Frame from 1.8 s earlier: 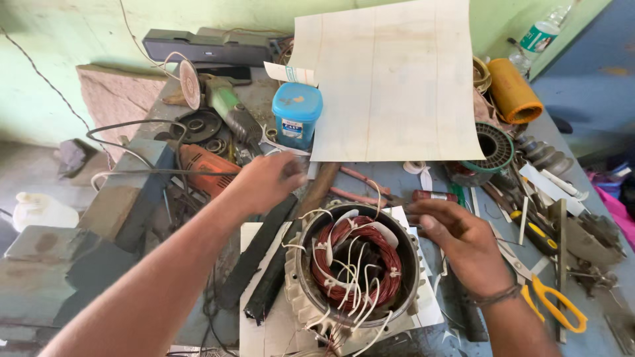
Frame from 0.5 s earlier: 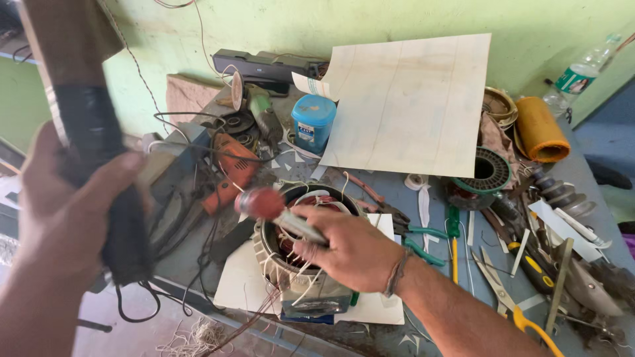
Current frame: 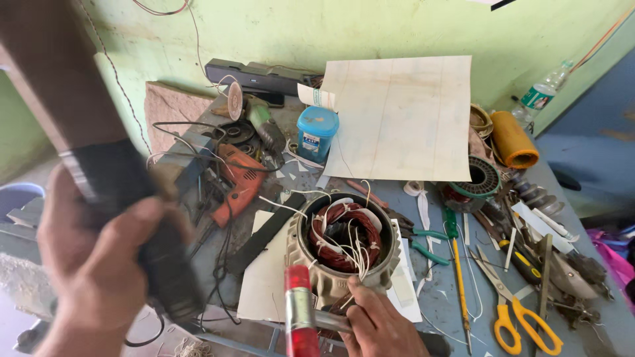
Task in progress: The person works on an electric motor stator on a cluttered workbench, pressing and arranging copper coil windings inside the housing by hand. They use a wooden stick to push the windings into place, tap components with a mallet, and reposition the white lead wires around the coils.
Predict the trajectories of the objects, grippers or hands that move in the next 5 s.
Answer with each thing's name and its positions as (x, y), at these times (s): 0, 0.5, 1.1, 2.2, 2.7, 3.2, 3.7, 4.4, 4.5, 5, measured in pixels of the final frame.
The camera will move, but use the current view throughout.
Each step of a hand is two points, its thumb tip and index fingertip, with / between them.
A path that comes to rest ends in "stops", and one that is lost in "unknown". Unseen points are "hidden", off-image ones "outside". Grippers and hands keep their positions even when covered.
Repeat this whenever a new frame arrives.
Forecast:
wooden stick with black taped end: (94, 159) (372, 127) (351, 123) (321, 108) (364, 114) (388, 125) (434, 132) (288, 137) (287, 178) (273, 208)
red-tipped mallet: (332, 322) (339, 348) (440, 290) (456, 210) (453, 163) (490, 275) (457, 297) (456, 232) (441, 215) (387, 175)
left hand: (146, 213)/(121, 182) (393, 154)/(374, 140) (360, 152)/(339, 121) (326, 139)/(294, 115) (363, 142)/(353, 105) (397, 165)/(406, 121) (438, 170)/(443, 136) (299, 143)/(279, 123) (302, 178)/(287, 165) (280, 218)/(268, 202)
right hand: (341, 328)/(352, 313) (345, 342)/(364, 338) (419, 311)/(423, 301) (375, 196)/(383, 187) (432, 170)/(435, 167) (462, 277)/(459, 264) (448, 285)/(469, 284) (456, 243)/(452, 258) (448, 226)/(452, 237) (390, 183)/(395, 191)

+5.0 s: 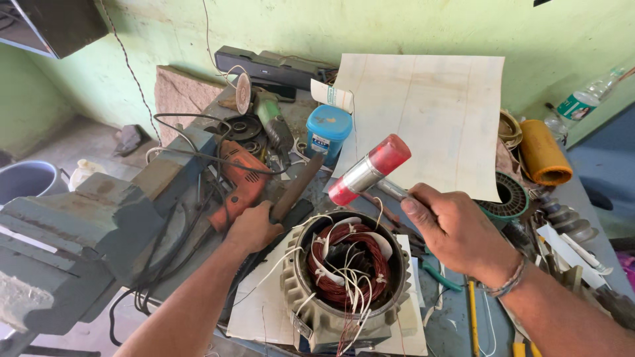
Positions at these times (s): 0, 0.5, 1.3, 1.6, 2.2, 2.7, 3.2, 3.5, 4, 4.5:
wooden stick with black taped end: (273, 218) (332, 186) stops
red-tipped mallet: (399, 194) (393, 198) (380, 209) (378, 213) (440, 222) (436, 241) (488, 264) (453, 275) (459, 278) (470, 284)
motor stator with copper windings: (347, 276) (349, 274) (348, 273) (348, 272) (347, 278) (346, 279) (347, 279) (347, 281) (350, 290) (354, 286)
left hand: (282, 227)/(270, 208) (331, 238)/(320, 225) (327, 243)/(315, 240) (327, 244)/(316, 238) (360, 238)/(367, 233) (360, 238)/(368, 232) (373, 241)/(378, 236) (377, 245)/(382, 243) (382, 245)/(386, 242) (361, 264)/(394, 256)
right hand: (402, 206)/(408, 213) (391, 206)/(400, 211) (384, 222)/(397, 212) (384, 226)/(392, 216) (439, 235)/(457, 241) (441, 257)/(458, 262) (486, 272)/(478, 281) (460, 280)/(465, 280) (395, 253)/(395, 250) (434, 290)/(431, 270)

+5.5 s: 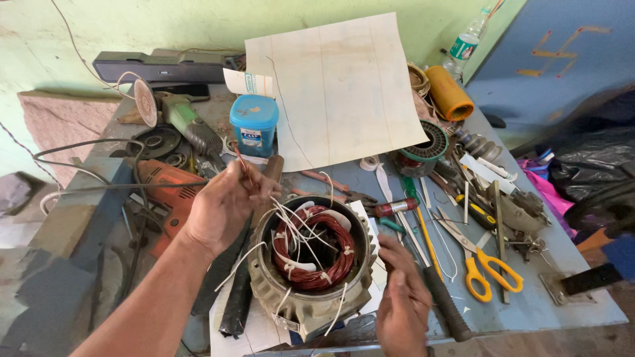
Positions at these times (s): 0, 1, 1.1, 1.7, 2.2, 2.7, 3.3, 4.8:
motor stator with copper windings: (314, 260) (300, 260) (298, 262) (309, 261) (315, 264) (317, 266) (312, 261) (314, 268)
small insulation paper strip: hidden (362, 242) (365, 253) (414, 228) (358, 233) (368, 250) (361, 237) (340, 204)
left hand: (234, 166)/(254, 183) (284, 335)/(287, 323) (277, 340)/(282, 321) (306, 214)/(299, 166) (323, 219)/(318, 198) (325, 220)/(320, 201) (290, 210)/(295, 188) (325, 227)/(322, 220)
right hand: (403, 270)/(383, 249) (362, 252)/(363, 227) (363, 262)/(365, 231) (414, 214)/(415, 202) (343, 215)/(341, 205) (350, 225)/(345, 217) (347, 224)/(345, 212) (343, 230)/(339, 223)

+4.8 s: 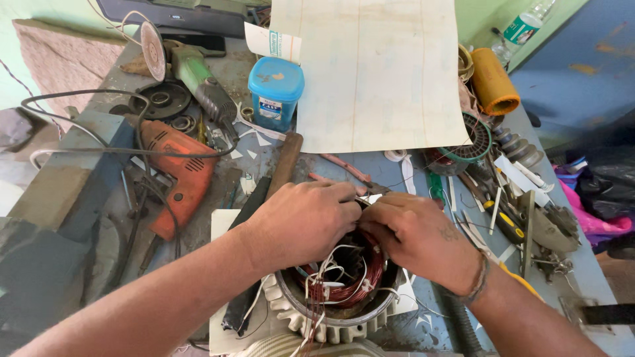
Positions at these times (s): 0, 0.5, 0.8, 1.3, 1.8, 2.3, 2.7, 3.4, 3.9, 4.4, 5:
motor stator with copper windings: (332, 273) (330, 270) (332, 268) (334, 270) (335, 273) (340, 283) (338, 281) (340, 285) (349, 292) (348, 287) (349, 292)
left hand: (349, 228)/(346, 219) (353, 222)/(355, 212) (346, 222)/(344, 216) (369, 221)/(377, 218) (377, 230)/(384, 229) (385, 240)/(394, 236) (389, 242)/(396, 237) (397, 250)/(402, 245) (397, 254)/(410, 252) (396, 248)/(408, 239) (396, 248)/(418, 236)
right hand: (367, 231)/(364, 223) (369, 225)/(370, 221) (366, 223)/(366, 219) (390, 234)/(391, 224) (397, 252)/(396, 236) (406, 260)/(398, 246) (406, 265)/(407, 245) (397, 265)/(402, 255) (402, 279)/(404, 279) (409, 262)/(413, 245) (414, 265)/(411, 250)

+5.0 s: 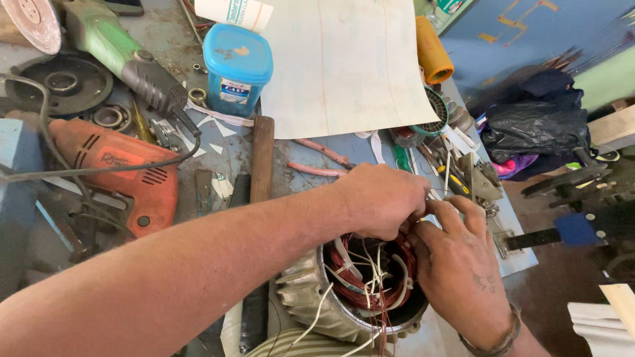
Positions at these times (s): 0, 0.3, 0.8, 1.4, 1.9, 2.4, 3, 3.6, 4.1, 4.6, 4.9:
motor stator with copper windings: (357, 280) (358, 280) (355, 284) (354, 284) (358, 285) (357, 281) (359, 271) (370, 287) (394, 285) (385, 283) (383, 284)
left hand: (393, 229)/(409, 214) (401, 234)/(413, 218) (385, 238)/(397, 220) (381, 227)/(389, 215) (371, 227)/(383, 207) (382, 222)/(398, 205) (402, 220)/(410, 215) (368, 226)/(364, 208) (355, 219)/(360, 196) (349, 212)/(345, 210) (347, 214)/(342, 205)
right hand: (417, 244)/(413, 231) (422, 249)/(414, 232) (426, 236)/(421, 224) (420, 220)/(414, 211) (407, 218)/(407, 208) (410, 226)/(406, 211) (434, 238)/(416, 224) (388, 219)/(389, 209) (366, 212)/(368, 205) (358, 207)/(363, 201) (361, 205)/(362, 197)

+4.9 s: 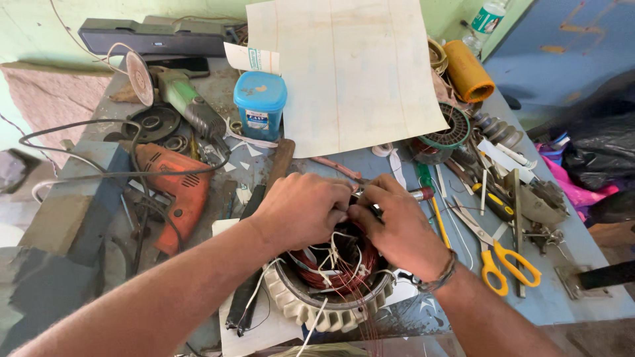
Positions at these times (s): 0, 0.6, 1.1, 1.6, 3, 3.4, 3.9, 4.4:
motor stator with copper windings: (329, 266) (336, 261) (342, 260) (339, 255) (331, 255) stops
small insulation paper strip: hidden hidden hidden hidden (366, 217) (379, 207) (404, 217) (391, 206)
left hand: (339, 219)/(336, 211) (323, 224)/(322, 217) (320, 227)/(322, 202) (304, 211)/(291, 187) (247, 293)/(271, 282) (289, 214)/(292, 219) (333, 215)/(333, 180) (338, 213)/(337, 182)
right hand: (355, 212)/(358, 205) (340, 220)/(345, 211) (336, 223)/(335, 212) (370, 182)/(332, 191) (370, 237)/(367, 209) (386, 220)/(391, 194) (407, 220)/(410, 218) (397, 215)/(396, 192)

